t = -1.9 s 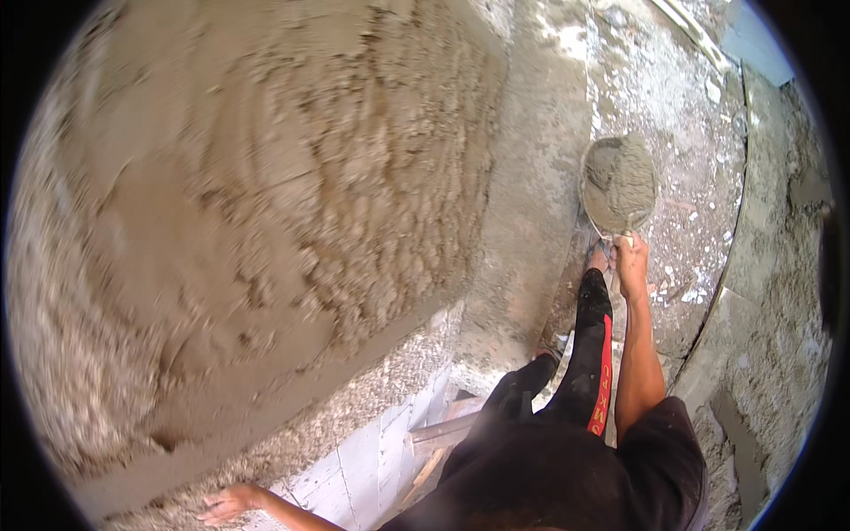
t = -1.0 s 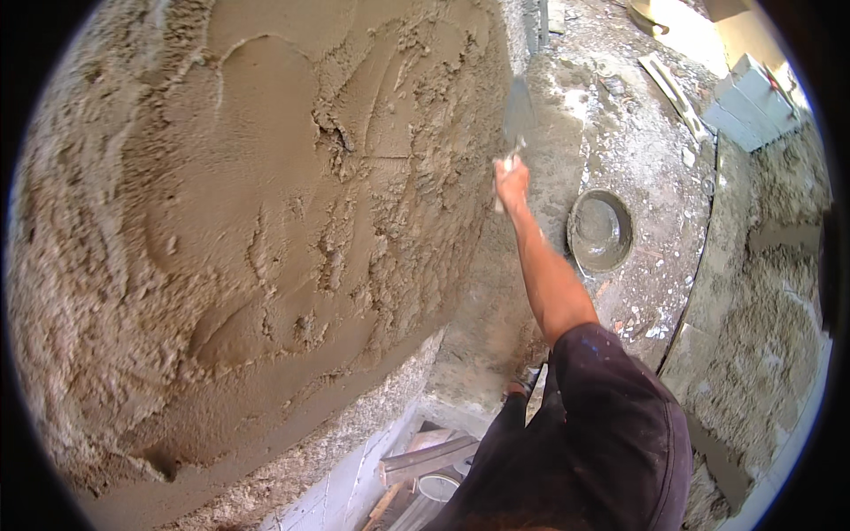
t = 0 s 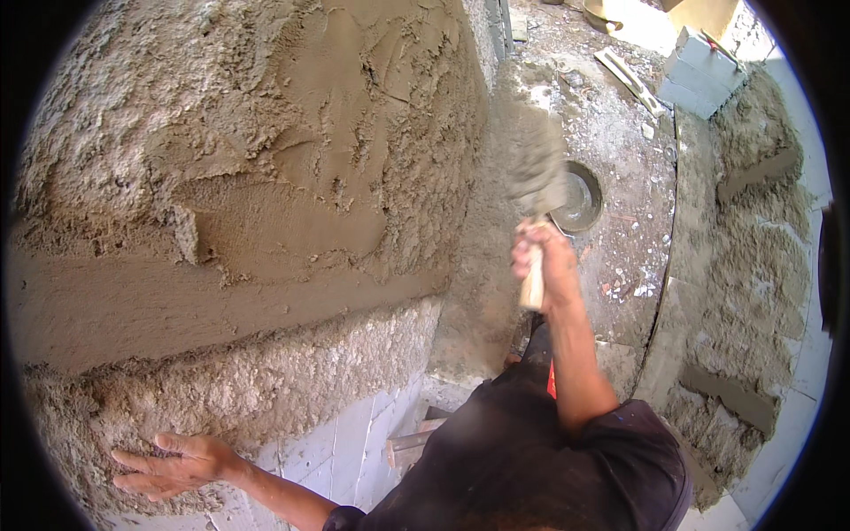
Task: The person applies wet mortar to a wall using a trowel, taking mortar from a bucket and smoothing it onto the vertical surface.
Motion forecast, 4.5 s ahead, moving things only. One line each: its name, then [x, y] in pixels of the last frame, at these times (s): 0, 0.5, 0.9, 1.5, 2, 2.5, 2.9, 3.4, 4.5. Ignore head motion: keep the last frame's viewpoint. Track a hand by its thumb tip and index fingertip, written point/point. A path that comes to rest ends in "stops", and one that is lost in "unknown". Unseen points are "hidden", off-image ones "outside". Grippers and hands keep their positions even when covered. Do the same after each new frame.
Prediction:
pointed trowel with wooden handle: [538, 186] [446, 175] [421, 133] [455, 64] [409, 74] [462, 98] [434, 155] [396, 272] [458, 110]
right hand: [529, 231]/[524, 227] [426, 230]/[439, 214] [441, 156]/[456, 158] [465, 80]/[472, 93] [428, 98]/[431, 122] [469, 112]/[471, 132] [447, 168]/[452, 191] [415, 296]/[426, 311] [450, 147]/[455, 152]

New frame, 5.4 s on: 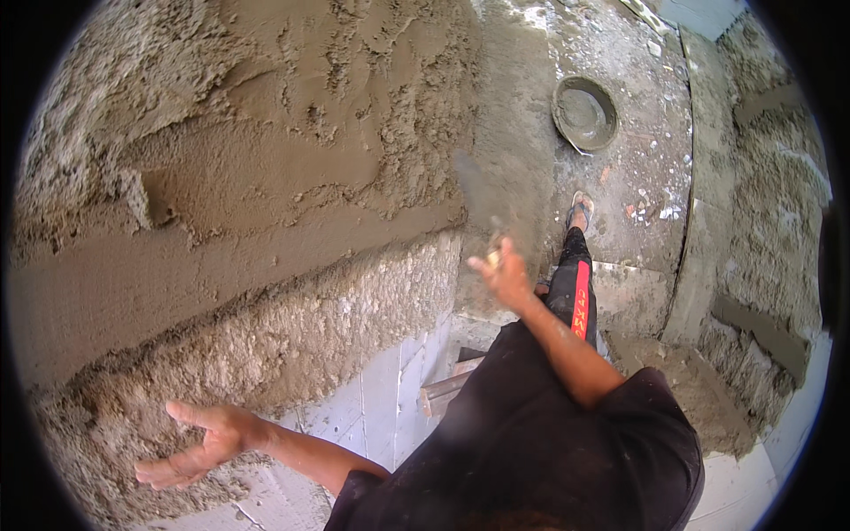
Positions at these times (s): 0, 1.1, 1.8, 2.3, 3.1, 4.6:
pointed trowel with wooden handle: [479, 206] [475, 181] [396, 216] [638, 136] [383, 172] [297, 174]
right hand: [473, 259]/[487, 254] [466, 202]/[472, 205] [387, 280]/[393, 272] [605, 179]/[602, 180] [410, 215]/[419, 220] [356, 211]/[368, 224]

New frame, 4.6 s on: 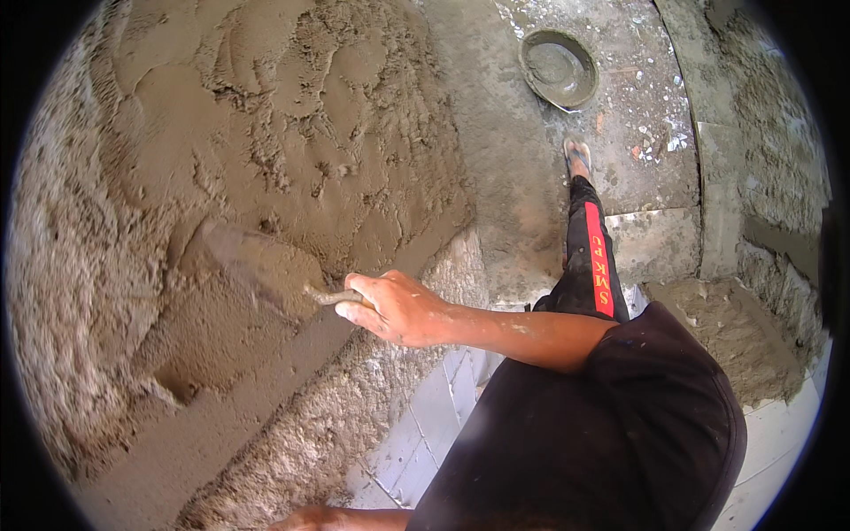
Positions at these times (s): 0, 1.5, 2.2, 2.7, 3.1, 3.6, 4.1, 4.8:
pointed trowel with wooden handle: [282, 280] [434, 118] [441, 70] [362, 57] outside [359, 110] [579, 71] [555, 76]
right hand: [347, 296]/[365, 297] [505, 188]/[483, 185] [450, 126]/[460, 109] [392, 57]/[393, 44] [384, 8]/[386, 3] [387, 138]/[386, 145] [600, 85]/[603, 88] [566, 100]/[569, 106]

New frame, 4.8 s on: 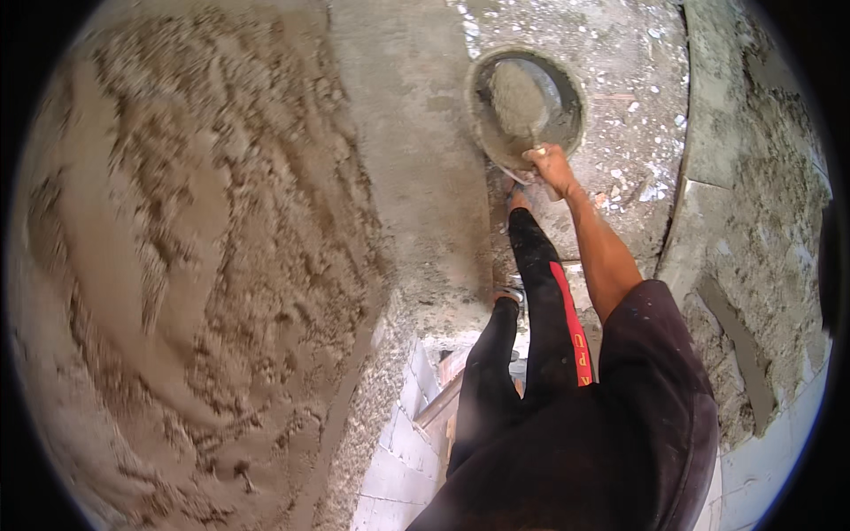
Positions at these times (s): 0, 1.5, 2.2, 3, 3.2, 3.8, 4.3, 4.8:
pointed trowel with wooden handle: [523, 110] [370, 133] [295, 417] [453, 231] [447, 163] [365, 234] [378, 388] [470, 248]
right hand: [531, 154]/[534, 160] [365, 174]/[375, 169] [359, 458]/[357, 449] [440, 277]/[450, 264] [440, 203]/[449, 193] [364, 282]/[371, 279] [409, 421]/[415, 419] [462, 271]/[467, 272]

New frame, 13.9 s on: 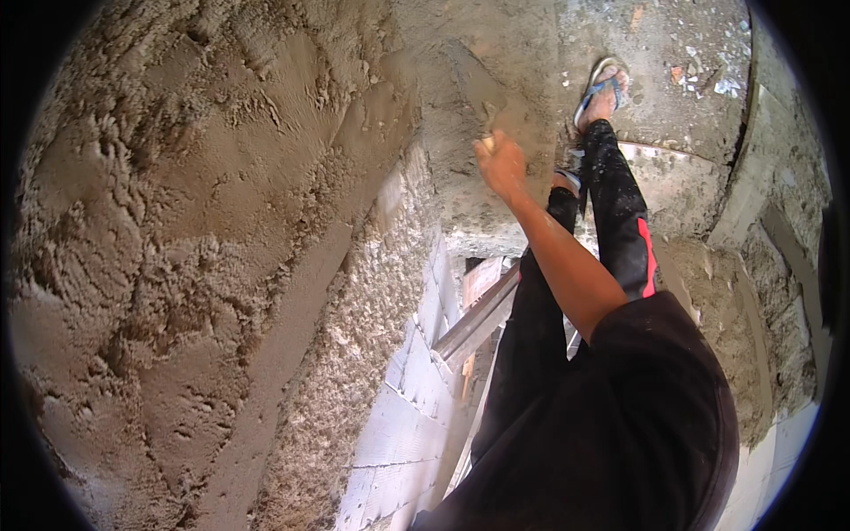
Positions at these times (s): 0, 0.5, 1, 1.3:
pointed trowel with wooden handle: [479, 97] [424, 135] [506, 188] [753, 64]
right hand: [476, 143]/[491, 141] [416, 190]/[426, 188] [537, 335]/[524, 318] [675, 55]/[682, 67]

